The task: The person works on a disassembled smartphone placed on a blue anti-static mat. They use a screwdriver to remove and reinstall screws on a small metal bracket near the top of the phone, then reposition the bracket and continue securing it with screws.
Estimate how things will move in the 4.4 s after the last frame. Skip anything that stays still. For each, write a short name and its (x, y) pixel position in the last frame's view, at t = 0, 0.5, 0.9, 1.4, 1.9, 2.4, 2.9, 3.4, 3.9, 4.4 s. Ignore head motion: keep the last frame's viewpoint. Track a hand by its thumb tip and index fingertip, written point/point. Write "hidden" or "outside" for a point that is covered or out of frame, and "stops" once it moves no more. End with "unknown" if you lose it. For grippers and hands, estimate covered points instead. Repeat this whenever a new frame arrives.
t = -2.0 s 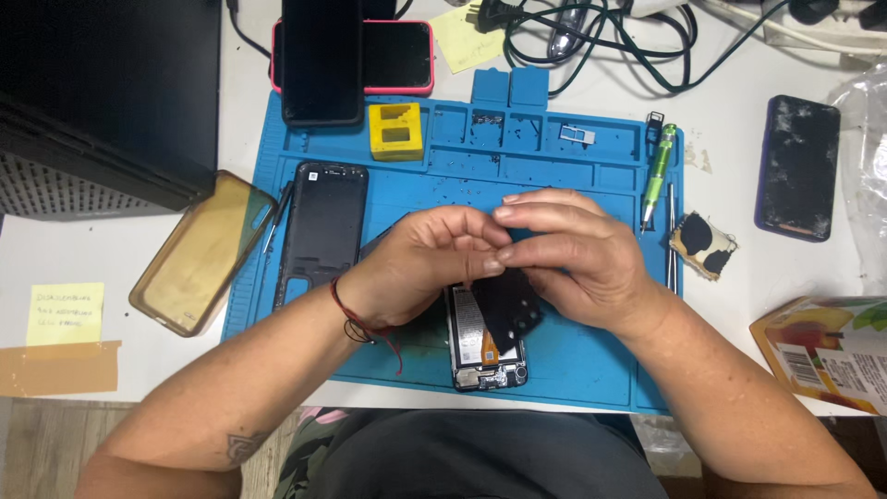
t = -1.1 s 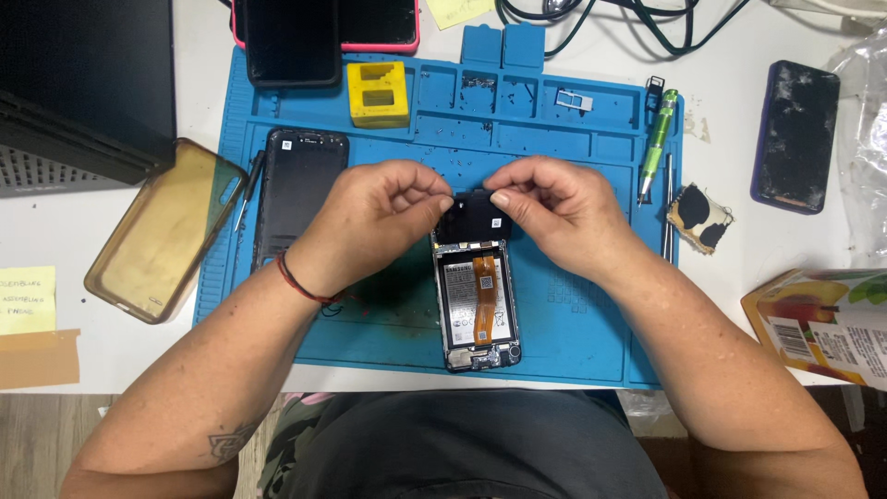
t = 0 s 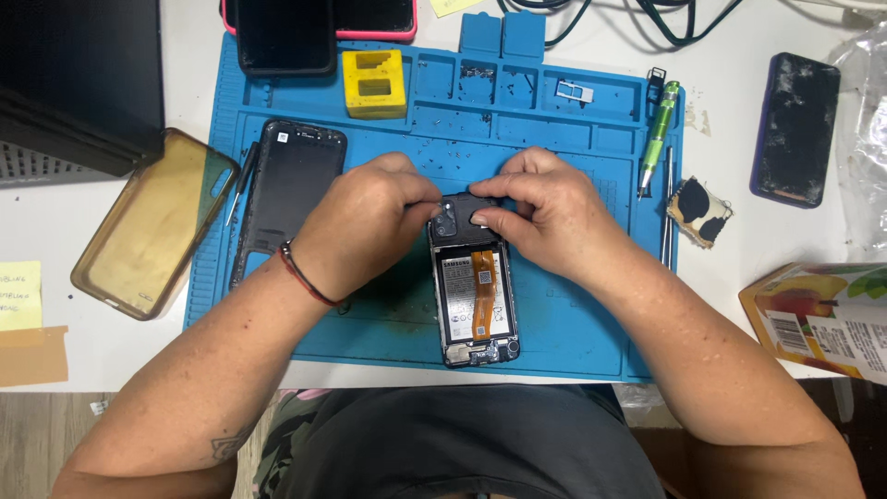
silver precision screwdriver: hidden hidden hidden (545, 156) (545, 156) (545, 156) (545, 156) (545, 156) (545, 156) (568, 188)
left hand: (431, 207)/(438, 202) (434, 213)/(437, 202) (430, 214)/(437, 205) (434, 231)/(431, 223) (440, 241)/(435, 245) (429, 226)/(437, 218) (437, 229)/(439, 230) (459, 236)/(456, 245) (460, 233)/(455, 247) (480, 231)/(486, 220)
right hand: (482, 212)/(476, 188) (486, 218)/(479, 190) (483, 225)/(480, 175) (488, 226)/(478, 207) (488, 224)/(479, 219) (496, 221)/(489, 208) (501, 223)/(498, 220) (490, 234)/(495, 230) (492, 221)/(491, 220) (554, 218)/(572, 177)

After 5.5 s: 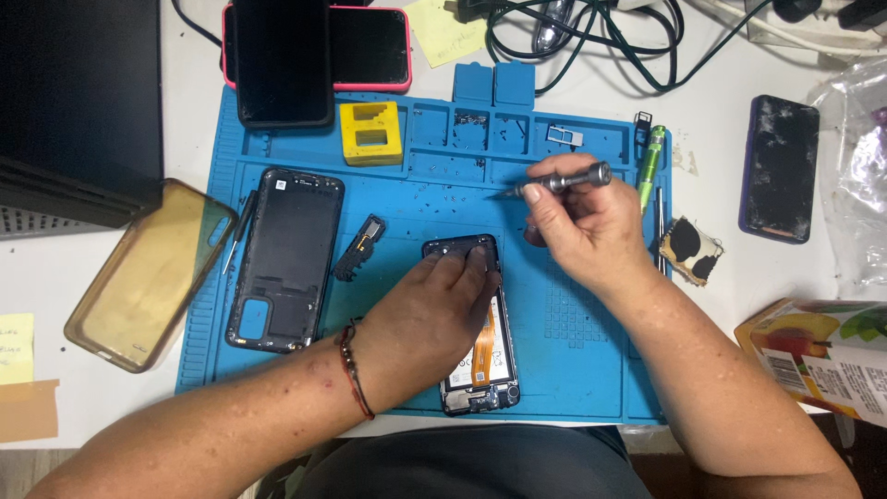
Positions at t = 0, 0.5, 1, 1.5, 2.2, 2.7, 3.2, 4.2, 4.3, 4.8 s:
silver precision screwdriver: (557, 182) (527, 200) (548, 201) (545, 223) (537, 248) (532, 256) (563, 217) (543, 228) (538, 222) (532, 218)
left hand: (473, 309)/(491, 282) (471, 303)/(491, 283) (469, 280)/(476, 271) (464, 247)/(471, 239) (465, 255)/(465, 251) (469, 265)/(473, 238) (467, 281)/(475, 266) (464, 276)/(474, 268) (473, 262)/(480, 255) (547, 235)/(550, 209)
right hand: (529, 188)/(527, 177) (499, 205)/(501, 186) (527, 205)/(522, 191) (532, 231)/(524, 210) (505, 252)/(510, 234) (499, 258)/(501, 240) (533, 215)/(533, 208) (499, 223)/(517, 219) (499, 221)/(528, 223) (503, 216)/(534, 229)

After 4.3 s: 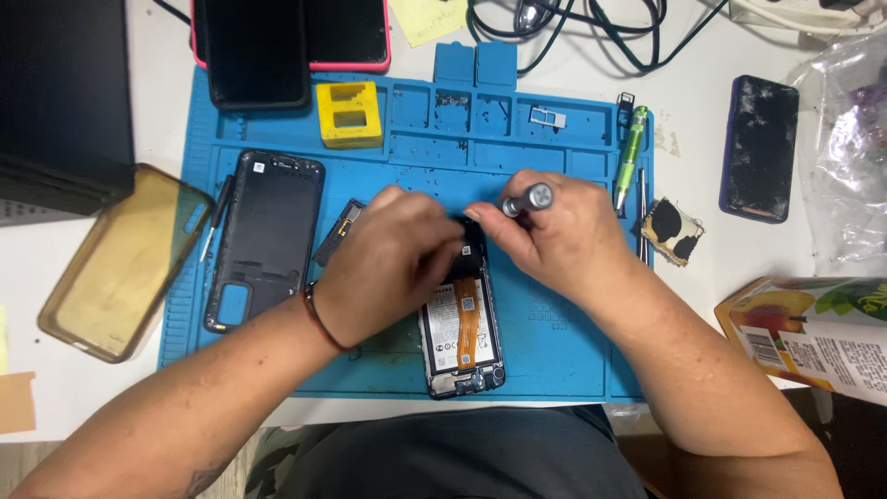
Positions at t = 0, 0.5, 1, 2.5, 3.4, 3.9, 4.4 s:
silver precision screwdriver: (521, 204) (514, 199) (523, 196) (519, 205) (569, 172) (512, 137) (520, 150)
left hand: (457, 245)/(464, 239) (528, 215)/(531, 188) (524, 198)/(534, 177) (516, 210)/(531, 203) (466, 249)/(468, 232) (466, 255)/(469, 234) (446, 292)/(461, 250)
right hand: (482, 203)/(511, 205) (487, 199)/(518, 211) (473, 274)/(466, 202) (525, 228)/(521, 188) (544, 166)/(532, 163) (482, 140)/(478, 127) (487, 155)/(490, 149)

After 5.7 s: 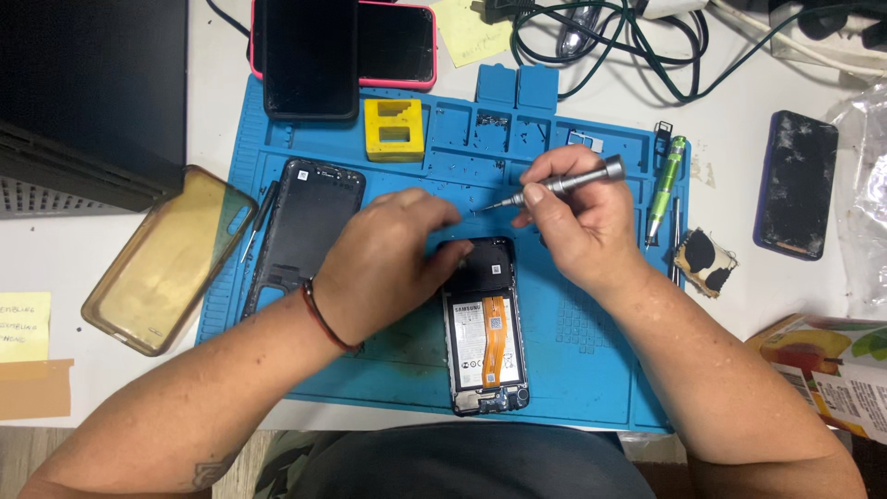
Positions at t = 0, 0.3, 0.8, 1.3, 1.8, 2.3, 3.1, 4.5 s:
silver precision screwdriver: (557, 186) (555, 199) (551, 208) stops
left hand: (459, 248)/(459, 222) (475, 247)/(473, 222) (471, 242)/(472, 239) (466, 244)/(474, 241) (470, 250)/(480, 245) (472, 250)/(482, 246) (474, 249)/(480, 244) (460, 276)/(462, 270)
right hand: (530, 185)/(525, 179) (529, 198)/(524, 193) (520, 206)/(518, 198) (507, 216)/(510, 214) (503, 214)/(507, 215) (500, 217)/(506, 215) (503, 213)/(505, 212) (507, 221)/(509, 217)

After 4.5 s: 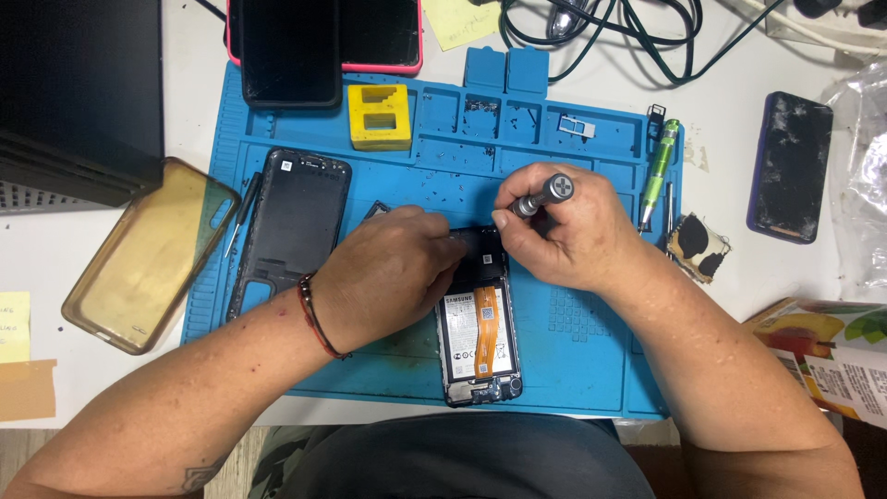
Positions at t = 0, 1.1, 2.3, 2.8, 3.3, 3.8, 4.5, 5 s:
silver precision screwdriver: (536, 200) (525, 207) (529, 210) (526, 196) (524, 208) (518, 200) stops
left hand: (451, 266)/(453, 260) (471, 226)/(485, 209) (545, 216)/(552, 203) (542, 207)/(540, 183) (541, 222)/(543, 193) (538, 211)/(536, 192) (541, 220)/(536, 203) (525, 230)/(540, 181)
right hand: (497, 209)/(499, 205) (483, 218)/(492, 209) (473, 266)/(469, 192) (528, 257)/(511, 143) (544, 280)/(502, 224) (552, 245)/(530, 190) (522, 254)/(529, 198) (499, 236)/(490, 188)

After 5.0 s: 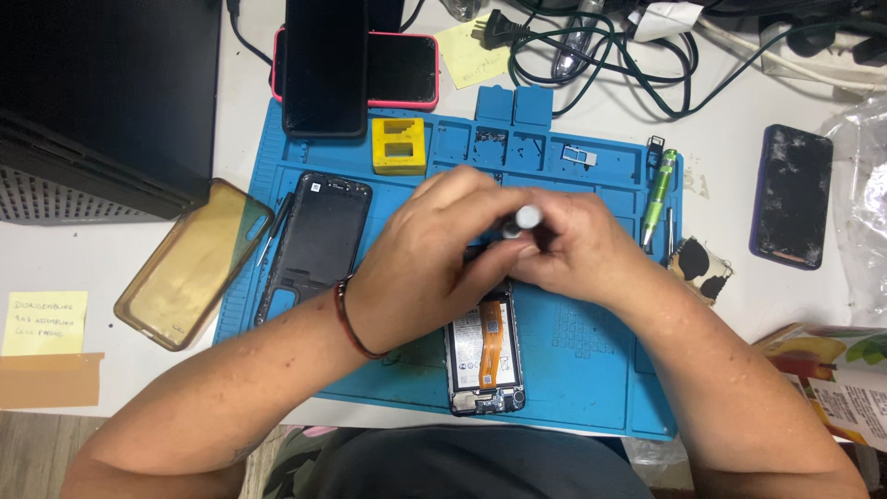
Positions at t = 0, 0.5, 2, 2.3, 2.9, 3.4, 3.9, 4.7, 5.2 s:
silver precision screwdriver: (517, 225) (542, 178) (538, 186) (532, 191) (525, 191) (531, 198) (522, 226) stops
left hand: (521, 243)/(536, 201) (487, 295)/(494, 257) (461, 297)/(465, 287) (461, 296)/(460, 291) (461, 297)/(460, 292) (446, 252)/(439, 245) (451, 232)/(454, 215) (450, 234)/(457, 229) (453, 238)/(461, 232)
right hand: (505, 253)/(496, 209) (515, 186)/(513, 168) (508, 189)/(512, 179) (506, 197)/(510, 185) (496, 199)/(500, 183) (502, 202)/(506, 186) (489, 231)/(492, 217) stops

